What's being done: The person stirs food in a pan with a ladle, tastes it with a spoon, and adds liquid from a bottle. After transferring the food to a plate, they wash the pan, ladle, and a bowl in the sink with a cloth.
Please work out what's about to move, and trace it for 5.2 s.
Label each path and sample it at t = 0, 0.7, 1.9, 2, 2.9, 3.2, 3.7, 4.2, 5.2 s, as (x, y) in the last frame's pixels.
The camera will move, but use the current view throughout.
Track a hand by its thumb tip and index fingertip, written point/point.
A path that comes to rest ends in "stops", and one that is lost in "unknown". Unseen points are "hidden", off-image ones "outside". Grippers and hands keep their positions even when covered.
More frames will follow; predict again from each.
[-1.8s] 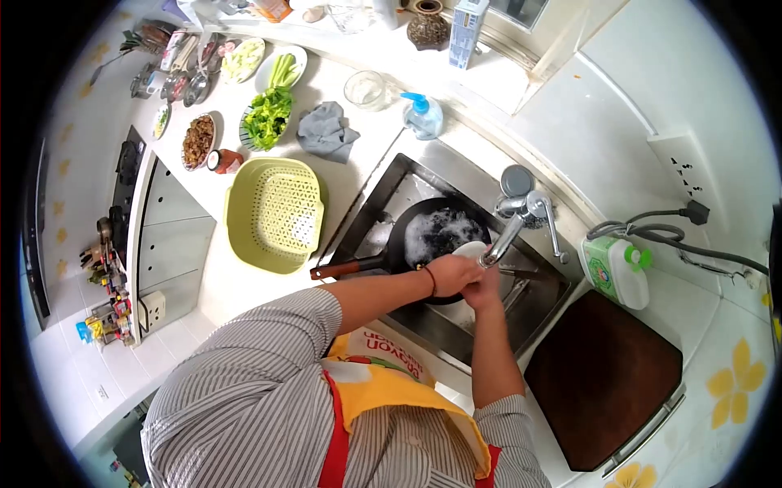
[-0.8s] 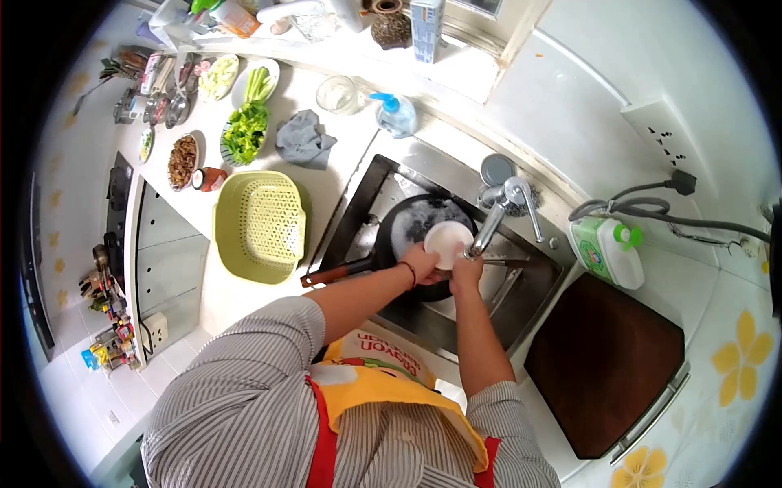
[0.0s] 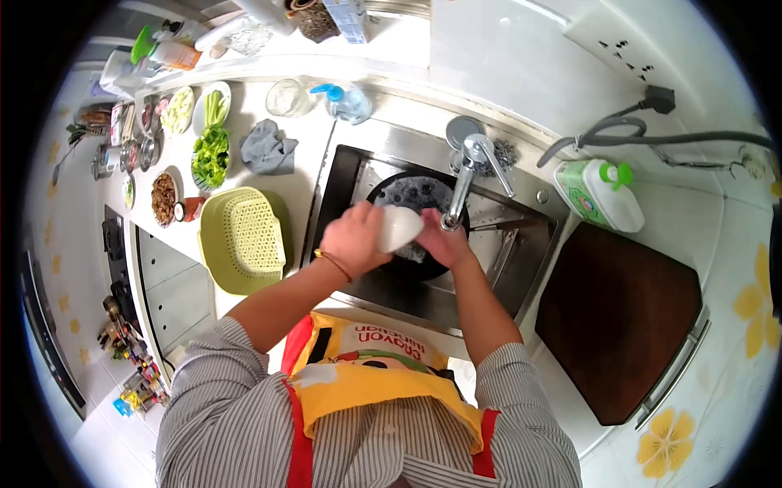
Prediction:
small white bowl: (398, 228) (259, 143) (255, 125) (249, 121) (248, 104) (247, 108) (253, 121) stops
black wok with wooden handle: (413, 213) (413, 213) (413, 213) (413, 213) (413, 213) (413, 213) (413, 213) (413, 213) (409, 251)
grey dishcloth: (268, 148) (268, 148) (268, 148) (268, 148) (268, 148) (268, 148) (267, 180) (269, 168) (269, 168)
small metal spoon: hidden (508, 241) (444, 229) (441, 215) (442, 228) (440, 234) (385, 225) (260, 131) (256, 129)
long steel ladle: (486, 227) (486, 227) (486, 227) (486, 227) (486, 227) (486, 227) (486, 227) (486, 236) (486, 255)
left hand: (386, 249)/(380, 214) (250, 155)/(253, 155) (246, 139)/(246, 130) (244, 136)/(249, 130) (248, 119)/(251, 115) (252, 114)/(263, 127) (261, 163)/(256, 162) (237, 281)/(237, 280) (352, 324)/(344, 327)
right hand: (436, 215)/(425, 211) (499, 250)/(502, 251) (446, 232)/(444, 233) (436, 224)/(433, 225) (439, 230)/(437, 241) (443, 246)/(444, 242) (389, 240)/(395, 239) (259, 142)/(263, 138) (508, 248)/(512, 242)

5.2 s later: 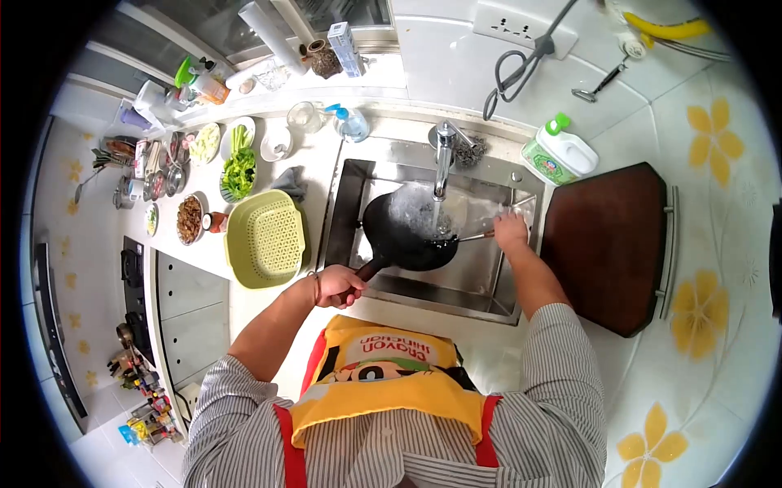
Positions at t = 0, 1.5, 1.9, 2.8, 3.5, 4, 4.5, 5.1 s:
black wok with wooden handle: (409, 229) (413, 239) (439, 234) (434, 239) (413, 224) (405, 239) (405, 240) (411, 235)
grey dishcloth: (290, 183) (290, 183) (290, 183) (290, 183) (290, 183) (290, 183) (377, 224) (402, 215)
long steel ladle: (479, 235) (472, 251) (513, 263) (502, 265) (489, 242) stops
left hand: (364, 288)/(357, 290) (354, 299)/(349, 300) (365, 293)/(364, 289) (360, 312)/(352, 308) (349, 293)/(338, 290) (350, 288)/(343, 292) (346, 278)/(344, 285) (356, 270)/(346, 279)
right hand: (497, 228)/(500, 223) (508, 302)/(510, 287) (517, 322)/(524, 314) (504, 306)/(513, 296) (492, 288)/(499, 278) (318, 190)/(314, 182) (372, 212)/(375, 210) (403, 206)/(400, 213)

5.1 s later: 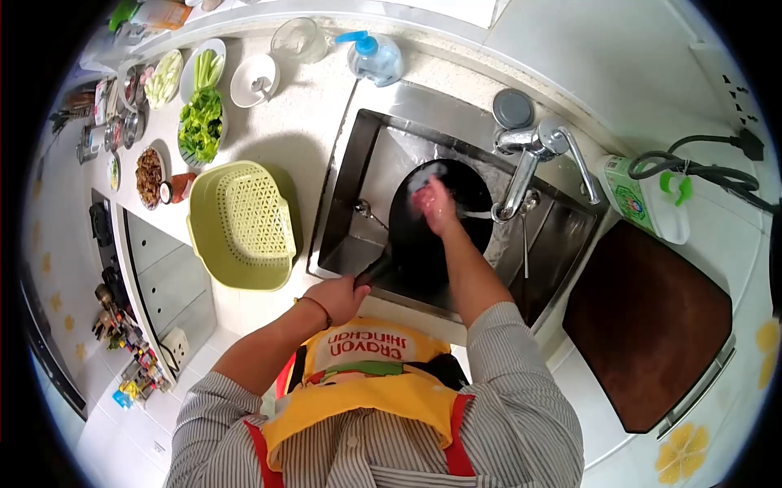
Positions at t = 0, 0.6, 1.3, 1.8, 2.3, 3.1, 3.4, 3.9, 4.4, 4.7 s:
black wok with wooden handle: (437, 226) (438, 232) (438, 234) (440, 235) (441, 236) (443, 238) (427, 248) (362, 258) (334, 272) (326, 274)
grey dishcloth: (424, 183) (429, 182) (407, 255) (422, 264) (395, 220) (434, 266) (453, 237) (472, 208) (468, 199) (472, 184)
left hand: (367, 289)/(351, 290) (368, 291)/(352, 300) (369, 297)/(351, 307) (372, 299)/(353, 311) (372, 303)/(354, 310) (373, 311)/(363, 323) (367, 343)/(357, 348) (321, 402)/(311, 399) (312, 437)/(301, 433) (305, 446)/(292, 441)
right hand: (432, 180)/(425, 188) (430, 188)/(438, 184) (414, 256)/(416, 243) (431, 264)/(430, 255) (393, 226)/(399, 222) (441, 273)/(441, 258) (468, 236)/(457, 227) (482, 198)/(474, 198) (467, 195)/(466, 189) (464, 183)/(465, 178)

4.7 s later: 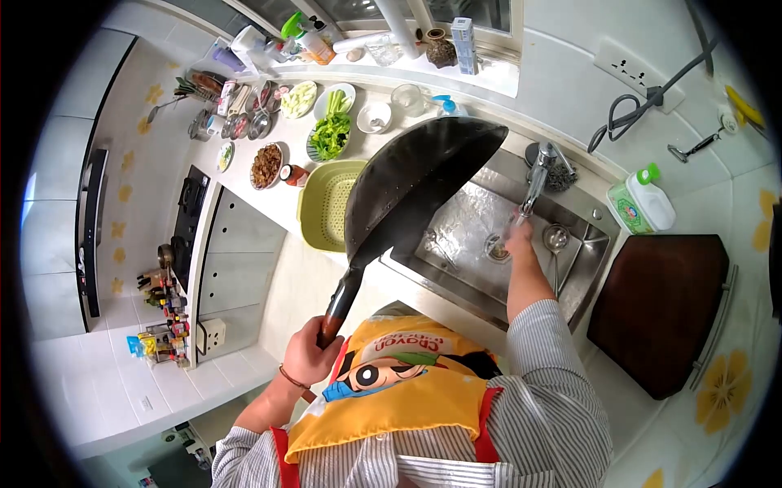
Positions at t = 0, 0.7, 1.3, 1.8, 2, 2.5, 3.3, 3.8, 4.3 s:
black wok with wooden handle: (415, 187) (399, 176) (396, 178) (375, 207) (359, 217) (297, 259) (322, 222) (383, 210) (300, 199)
grey dishcloth: (516, 226) (519, 238) (513, 235) (502, 231) (496, 229) (313, 187) (353, 244) (436, 174) (336, 144)
left hand: (339, 340)/(330, 331) (330, 338)/(322, 325) (338, 339)/(334, 330) (336, 358)/(340, 352) (332, 362)/(336, 356) (284, 369)/(288, 364) (284, 356)/(288, 348) (321, 355)/(321, 346) (294, 358)/(302, 345)
right hand: (509, 219)/(510, 216) (526, 219)/(520, 225) (558, 202)/(558, 210) (527, 258)/(528, 259) (489, 235)/(494, 210) (303, 192)/(307, 188) (353, 258)/(350, 251) (434, 174)/(435, 167) (342, 165)/(337, 158)

